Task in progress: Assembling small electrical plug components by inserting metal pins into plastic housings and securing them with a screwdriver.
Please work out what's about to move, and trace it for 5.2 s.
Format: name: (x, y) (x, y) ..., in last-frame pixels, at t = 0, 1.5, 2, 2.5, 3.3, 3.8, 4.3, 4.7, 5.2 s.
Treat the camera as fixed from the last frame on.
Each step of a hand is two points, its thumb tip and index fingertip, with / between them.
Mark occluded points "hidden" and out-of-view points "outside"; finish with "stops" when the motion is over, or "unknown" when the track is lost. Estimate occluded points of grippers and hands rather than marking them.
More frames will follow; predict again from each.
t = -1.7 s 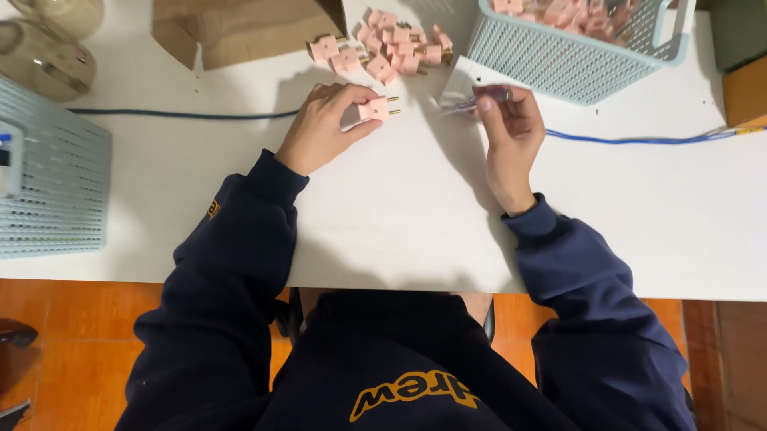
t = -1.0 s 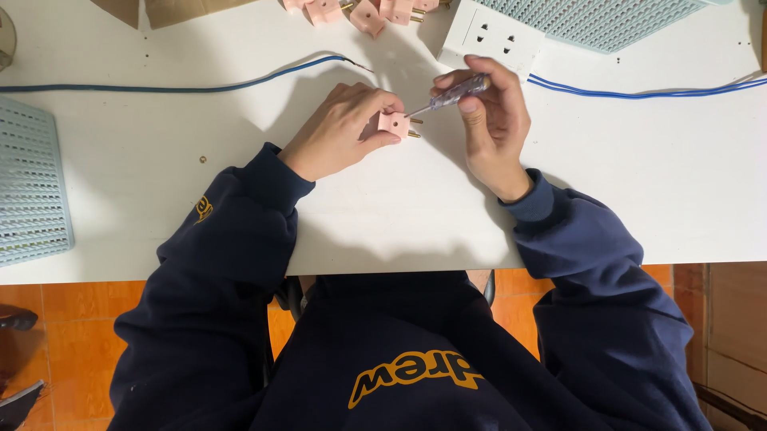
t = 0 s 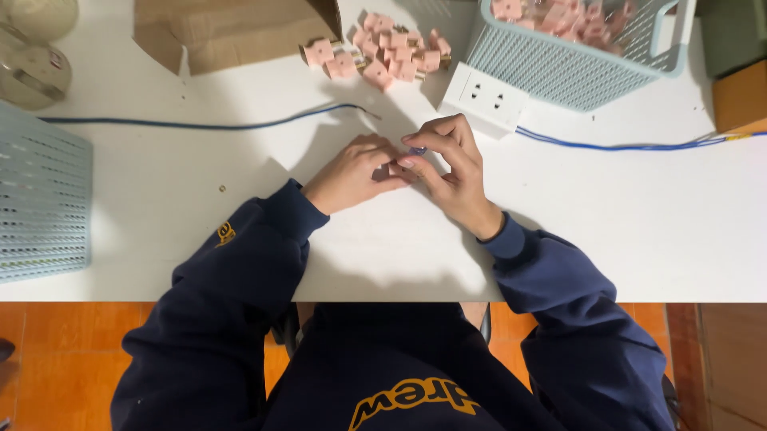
left hand: (408, 184)/(401, 165) (405, 184)/(392, 172) (405, 181)/(391, 173) (415, 371)/(395, 363) (391, 340)/(389, 338) (403, 342)/(404, 340) (396, 320)/(411, 319) (408, 197)/(405, 144) (408, 181)/(398, 160)
right hand: (406, 158)/(408, 136) (429, 163)/(416, 144) (421, 164)/(417, 147) (421, 158)/(412, 132) (424, 158)/(418, 132) (428, 161)/(423, 135) (422, 165)/(425, 140) (423, 157)/(422, 135) (417, 164)/(418, 134)

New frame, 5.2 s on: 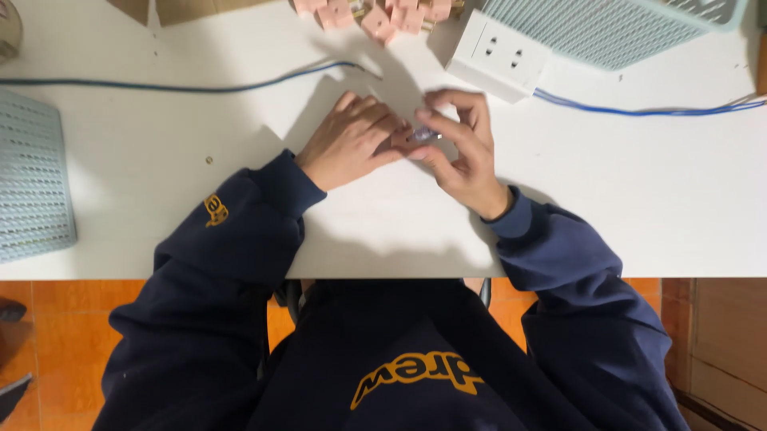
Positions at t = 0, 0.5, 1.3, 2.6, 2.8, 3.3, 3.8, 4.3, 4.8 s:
pink two-pin plug body: (405, 140) (406, 143) (374, 83) (371, 84) (393, 111) (403, 141) stops
clear-handled screwdriver: (423, 135) (428, 132) (449, 154) (436, 135) (458, 131) (442, 148) (478, 109) (436, 76) (437, 72)
pink plug cover: hidden hidden hidden hidden hidden hidden hidden (385, 103) (408, 115)
left hand: (410, 157)/(399, 133) (408, 156)/(403, 131) (352, 74)/(364, 69) (348, 72)/(357, 69) (377, 93)/(384, 93) (406, 158)/(403, 117) (405, 150)/(407, 122) (381, 102)/(386, 69) (386, 103)/(391, 67)
right hand: (422, 143)/(423, 109) (433, 136)/(429, 103) (445, 144)/(417, 140) (438, 122)/(406, 107) (415, 130)/(428, 93) (408, 157)/(414, 127) (463, 115)/(456, 90) (442, 108)/(441, 101) (408, 131)/(417, 101)

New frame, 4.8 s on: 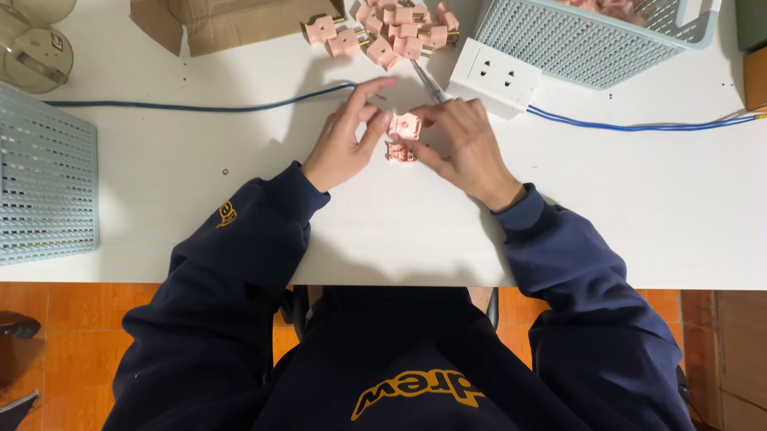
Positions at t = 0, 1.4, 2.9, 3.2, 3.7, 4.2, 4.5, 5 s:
clear-handled screwdriver: (433, 89) (447, 101) (437, 132) (433, 144) (427, 146) (430, 145) (429, 143) (438, 137)
left hand: (387, 116)/(391, 84) (393, 142)/(390, 125) (416, 166)/(405, 153) (415, 170)/(399, 158) (414, 168)/(399, 155) (411, 169)/(405, 150) stops
right hand: (407, 142)/(416, 115) (458, 117)/(471, 117) (444, 136)/(445, 101) (426, 150)/(429, 128) (433, 145)/(422, 127) (431, 149)/(426, 121) (433, 147)/(428, 114) (441, 141)/(443, 111)

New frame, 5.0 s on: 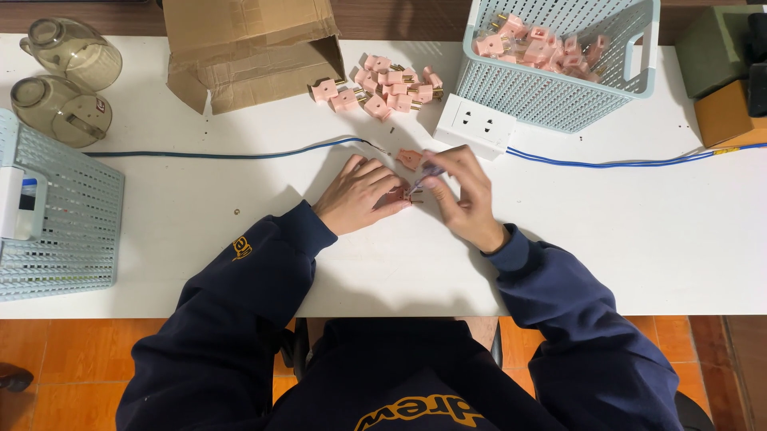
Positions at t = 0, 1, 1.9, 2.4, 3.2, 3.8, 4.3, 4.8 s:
pink two-pin plug body: (405, 194) (400, 195) (400, 195) (400, 195) (396, 190) (397, 171) stops
clear-handled screwdriver: (427, 174) (433, 141) hidden hidden (420, 134) stops
blue cable with stripped end: (234, 157) (234, 157) (234, 157) (220, 156) (225, 158) (247, 156) (254, 160) (244, 159)
left hand: (408, 205)/(401, 188) (375, 168)/(374, 152) (348, 140)/(339, 134) (329, 120)/(329, 115) (362, 146)/(343, 150) (380, 162)/(371, 165) (387, 181)/(371, 181) (384, 180)/(370, 183)
right hand: (429, 177)/(429, 151) (440, 153)/(439, 144) (416, 146)/(402, 127) (390, 137)/(393, 138) (398, 204)/(399, 181) (396, 184)/(407, 162) (409, 167)/(415, 162) (405, 168)/(417, 163)

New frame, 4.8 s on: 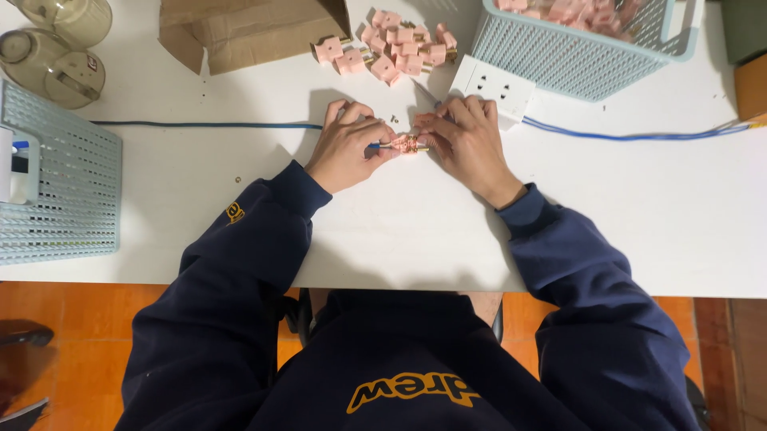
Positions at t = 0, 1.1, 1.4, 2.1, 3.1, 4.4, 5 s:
left hand: (392, 150)/(378, 153) (389, 144)/(374, 156) (394, 146)/(376, 160) (390, 143)/(378, 156) stops
right hand: (415, 138)/(428, 133) (406, 148)/(414, 143) (407, 149)/(408, 146) (408, 142)/(410, 139) (406, 141)/(408, 139) (412, 137)/(415, 131) (411, 137)/(415, 132)

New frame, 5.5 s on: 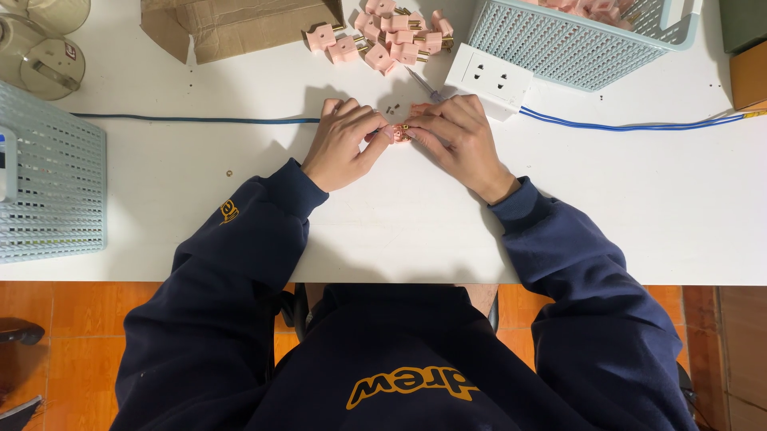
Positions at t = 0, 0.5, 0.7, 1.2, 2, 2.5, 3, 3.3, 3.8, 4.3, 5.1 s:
left hand: (391, 130)/(383, 141) (388, 143)/(391, 119) (388, 143)/(391, 125) (390, 145)/(395, 136) stops
right hand: (405, 128)/(409, 122) (404, 129)/(407, 122) (405, 129)/(408, 123) (407, 130)/(408, 125) (411, 131)/(411, 128) (421, 122)/(423, 118) (403, 92)/(402, 100) (400, 93)/(406, 104) (396, 110)/(403, 106) (387, 118)/(395, 111) (402, 128)/(402, 124)

